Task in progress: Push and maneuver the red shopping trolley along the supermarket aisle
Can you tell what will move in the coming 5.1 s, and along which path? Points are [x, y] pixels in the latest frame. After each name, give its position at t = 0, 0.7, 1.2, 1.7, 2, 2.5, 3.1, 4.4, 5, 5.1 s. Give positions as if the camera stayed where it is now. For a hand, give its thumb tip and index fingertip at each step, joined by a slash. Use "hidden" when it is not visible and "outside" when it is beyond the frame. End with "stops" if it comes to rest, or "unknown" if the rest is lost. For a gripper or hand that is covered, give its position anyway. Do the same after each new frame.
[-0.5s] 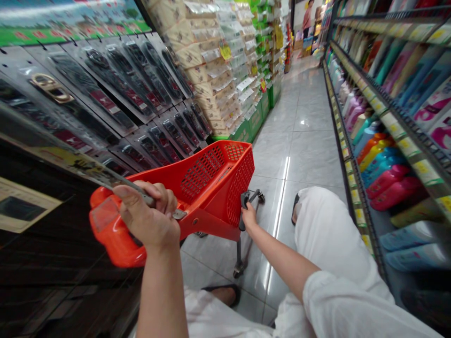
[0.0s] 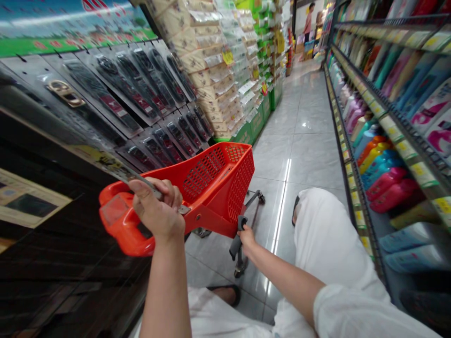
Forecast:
red shopping trolley: [209, 194] [200, 197] [201, 192] [201, 191] [200, 193] [202, 194] [204, 192] [205, 194] [202, 191] [203, 188]
dark grey cleaning cloth: [237, 237] [221, 223] [207, 220] [206, 212] [212, 220] [226, 229] [244, 214] [230, 234] [210, 220] [207, 210]
left hand: [126, 179]/[166, 195] [118, 184]/[167, 190] [118, 186]/[166, 191] [118, 185]/[167, 191] [119, 185]/[167, 192] [116, 186]/[167, 191] [118, 179]/[169, 191] [117, 183]/[169, 189] [121, 180]/[169, 188] [121, 181]/[168, 189]
right hand: [236, 229]/[236, 228] [219, 233]/[215, 215] [216, 232]/[200, 220] [214, 225]/[201, 212] [220, 230]/[209, 215] [233, 239]/[223, 226] [242, 216]/[241, 205] [230, 231]/[229, 224] [220, 234]/[207, 211] [217, 227]/[205, 204]

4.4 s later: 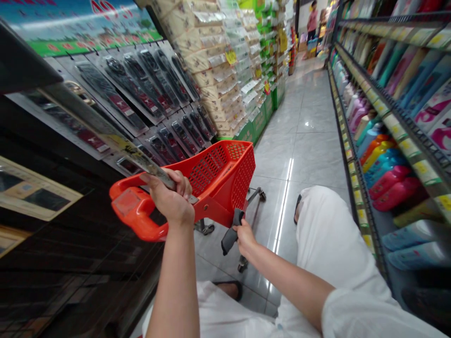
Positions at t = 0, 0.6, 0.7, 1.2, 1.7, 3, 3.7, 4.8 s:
red shopping trolley: [211, 188] [209, 184] [209, 182] [205, 191] [197, 191] [189, 210] [189, 218] [187, 209]
dark grey cleaning cloth: [233, 230] [214, 215] [211, 205] [215, 191] [208, 211] [70, 132] hidden [186, 204]
left hand: [134, 175]/[178, 183] [137, 172]/[177, 182] [136, 172]/[177, 182] [135, 176]/[176, 183] [146, 173]/[181, 184] [143, 176]/[180, 176] [144, 176]/[187, 171] [132, 176]/[171, 177]
right hand: [233, 227]/[232, 220] [223, 229]/[212, 206] [221, 222]/[210, 199] [230, 201]/[210, 185] [220, 227]/[199, 209] [122, 150]/[40, 98] unknown

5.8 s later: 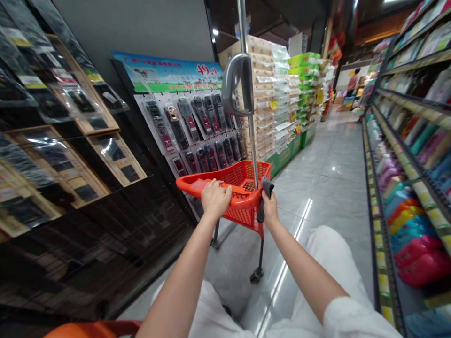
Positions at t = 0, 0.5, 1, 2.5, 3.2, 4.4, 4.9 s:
red shopping trolley: [235, 193] [238, 191] [236, 191] [243, 187] [244, 188] [245, 189] [240, 188]
dark grey cleaning cloth: [265, 194] [267, 199] [263, 196] [262, 180] [288, 173] [273, 174] [254, 188]
left hand: [229, 186]/[229, 192] [226, 179]/[226, 179] [226, 180]/[223, 184] [230, 184]/[227, 193] [226, 185]/[224, 194] [236, 181]/[232, 195] [232, 181]/[229, 195]
right hand: [263, 190]/[264, 185] [266, 191]/[266, 188] [265, 191]/[266, 182] [257, 188]/[261, 175] [288, 164]/[287, 161] [268, 176]/[262, 170] [251, 198]/[243, 187]

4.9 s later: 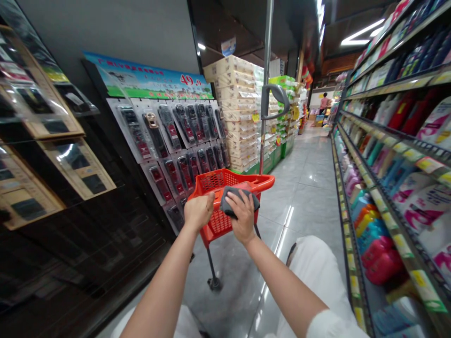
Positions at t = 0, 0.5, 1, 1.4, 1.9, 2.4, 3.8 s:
red shopping trolley: [221, 200] [228, 199] [226, 199] [229, 198] [233, 193] [233, 196] [229, 199]
dark grey cleaning cloth: [235, 200] [272, 184] [250, 193] [273, 186] [262, 196] [252, 208] [250, 227]
left hand: [213, 193]/[210, 207] [214, 195]/[210, 207] [212, 197]/[209, 207] [211, 195]/[207, 208] [261, 190]/[255, 184] [254, 196]/[247, 192] [251, 201]/[246, 196]
right hand: [232, 210]/[224, 199] [274, 179]/[275, 171] [250, 203]/[249, 189] [274, 180]/[273, 175] [263, 190]/[263, 185] [255, 206]/[255, 198] [252, 220]/[252, 218]

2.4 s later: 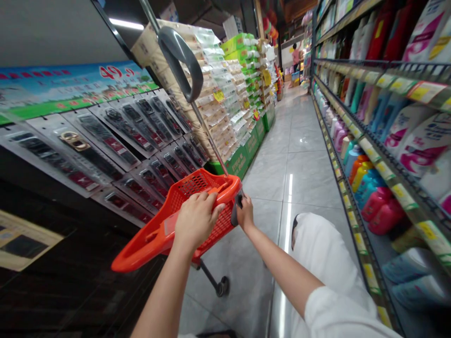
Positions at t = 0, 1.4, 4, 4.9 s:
red shopping trolley: [196, 214] [191, 220] [209, 207] [207, 209]
dark grey cleaning cloth: [237, 207] [242, 226] hidden hidden
left hand: [223, 205]/[216, 199] [219, 214]/[214, 206] [225, 209]/[224, 187] [223, 208]/[224, 190]
right hand: [239, 204]/[238, 194] [242, 217]/[243, 215] unknown

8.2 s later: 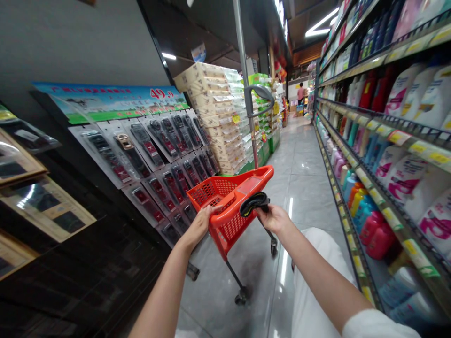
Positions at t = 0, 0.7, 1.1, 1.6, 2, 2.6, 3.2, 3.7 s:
dark grey cleaning cloth: [254, 203] [242, 199] [261, 187] [256, 190] [260, 187] [262, 205] [275, 192] [279, 185]
left hand: [211, 206]/[224, 208] [218, 209]/[221, 221] [216, 214]/[216, 226] [223, 211]/[224, 222] [228, 209]/[234, 218] [240, 215]/[252, 218] [240, 212]/[238, 203] [249, 208]/[245, 194]
right hand: [263, 202]/[264, 196] [242, 198]/[239, 191] [256, 182]/[256, 180] [255, 193]/[252, 184] [261, 194]/[259, 183] [264, 209]/[260, 200] [275, 193]/[271, 188] [276, 183]/[273, 179]

